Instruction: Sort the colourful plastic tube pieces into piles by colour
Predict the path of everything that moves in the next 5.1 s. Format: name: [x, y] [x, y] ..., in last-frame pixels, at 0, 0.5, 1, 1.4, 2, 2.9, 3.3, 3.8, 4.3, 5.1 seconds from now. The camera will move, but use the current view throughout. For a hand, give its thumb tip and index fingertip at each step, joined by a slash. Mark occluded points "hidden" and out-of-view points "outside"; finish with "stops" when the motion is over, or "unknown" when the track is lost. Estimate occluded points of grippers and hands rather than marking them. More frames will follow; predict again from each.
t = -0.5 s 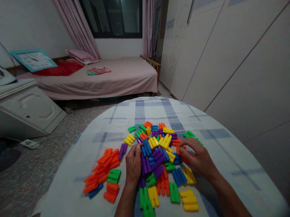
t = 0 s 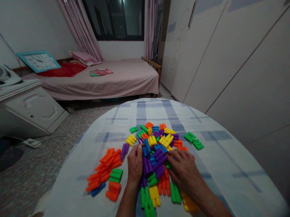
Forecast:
green tube piece: [169, 165] [193, 143] stops
right hand: [171, 167]/[164, 158] [188, 146]/[186, 138] [177, 145]/[173, 141] [173, 147]/[168, 143] [171, 148]/[169, 142] [193, 139]/[191, 134] [175, 145]/[172, 140] [175, 146]/[168, 142] [175, 147]/[168, 145] [171, 152]/[167, 148]

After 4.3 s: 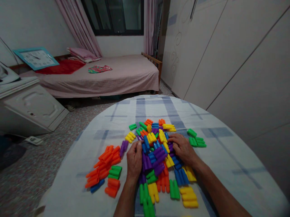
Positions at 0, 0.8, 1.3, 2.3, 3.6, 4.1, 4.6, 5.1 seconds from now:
blue tube piece: hidden [156, 145] [157, 146] [190, 130] [183, 130] stops
green tube piece: [115, 172] [115, 172] [115, 172] [115, 172] [115, 172] [120, 167] [127, 161] [124, 132]
left hand: [141, 142]/[144, 142] [141, 142]/[145, 142] [141, 142]/[145, 142] [141, 142]/[145, 142] [143, 149]/[146, 151] [121, 174]/[122, 164] [127, 152]/[129, 145] [135, 131]/[135, 128]
right hand: [175, 144]/[167, 143] [171, 149]/[166, 145] [166, 155]/[157, 143] [189, 133]/[191, 128] [201, 143]/[197, 136] [190, 139]/[188, 133] [188, 139]/[187, 133] [187, 139]/[185, 133]

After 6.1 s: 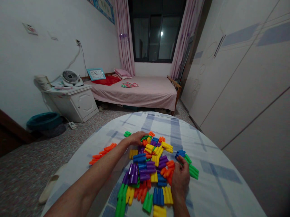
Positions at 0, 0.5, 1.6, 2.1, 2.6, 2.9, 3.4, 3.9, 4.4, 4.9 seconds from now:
green tube piece: [143, 139] hidden [134, 135] stops
orange tube piece: [151, 134] [151, 134] [151, 134] [153, 137] [157, 138] [160, 139] [148, 136] [134, 133] [126, 137] [118, 140]
left hand: [142, 145]/[149, 136] [141, 144]/[147, 137] [143, 139]/[151, 134] [150, 138]/[155, 136] unknown

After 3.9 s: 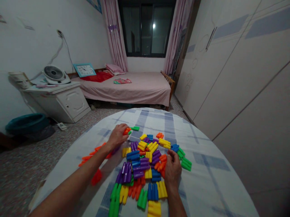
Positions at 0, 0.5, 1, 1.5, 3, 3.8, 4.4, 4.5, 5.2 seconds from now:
orange tube piece: [127, 131] [118, 135] [110, 139] [110, 139] hidden hidden hidden hidden hidden
orange tube piece: [160, 136] [160, 136] [161, 135] [148, 131] hidden hidden hidden hidden hidden
orange tube piece: [143, 153] [143, 153] [143, 153] [143, 153] [143, 153] [144, 147] [142, 144] [140, 144] [123, 147]
left hand: [127, 134]/[130, 130] [121, 136]/[121, 130] [163, 137]/[164, 134] [149, 133]/[150, 130] [136, 155]/[140, 148] [144, 152]/[149, 143] [144, 149]/[144, 145] [141, 148]/[141, 144] [119, 140]/[120, 133]

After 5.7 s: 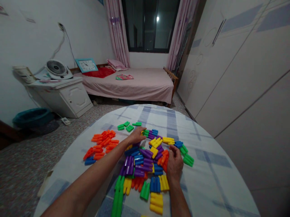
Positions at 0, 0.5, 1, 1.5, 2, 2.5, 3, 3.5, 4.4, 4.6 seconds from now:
orange tube piece: [166, 153] [166, 153] [166, 152] [161, 157] [161, 156] [177, 151] [129, 141] stops
bunch of purple tube pieces: [137, 165] [137, 165] [137, 165] [137, 165] [137, 165] [137, 165] hidden hidden [169, 182] [197, 191]
left hand: [144, 137]/[146, 129] [141, 140]/[144, 134] [123, 160]/[125, 151] [120, 159]/[125, 150] [120, 159]/[125, 150] [120, 159]/[124, 149] [122, 158]/[126, 150] stops
right hand: [171, 150]/[170, 146] [171, 151]/[170, 146] [164, 151]/[163, 146] [163, 151]/[162, 151] [158, 163]/[161, 156] [170, 156]/[171, 154] [119, 148]/[121, 145] [120, 158]/[121, 148] [171, 167]/[172, 159] [197, 175]/[196, 167]

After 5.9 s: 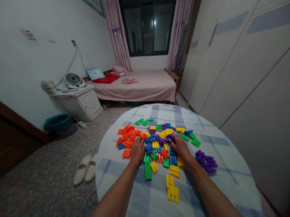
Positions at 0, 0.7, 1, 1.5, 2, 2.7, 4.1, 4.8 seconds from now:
blue tube piece: [188, 133] [188, 133] [188, 133] [188, 133] [188, 133] [185, 132] [170, 137] [181, 131]
purple tube piece: [171, 138] [170, 140] [171, 143] [177, 142] [208, 151] hidden [210, 153] hidden
yellow tube piece: [181, 130] [181, 130] [181, 130] [181, 130] [181, 130] [181, 130] [175, 128] [174, 129]
right hand: [172, 142]/[169, 137] [174, 144]/[169, 140] [174, 145]/[169, 140] [178, 144]/[174, 140] [205, 150]/[205, 147] [188, 134]/[186, 130] [170, 139]/[169, 135] [180, 134]/[177, 128]

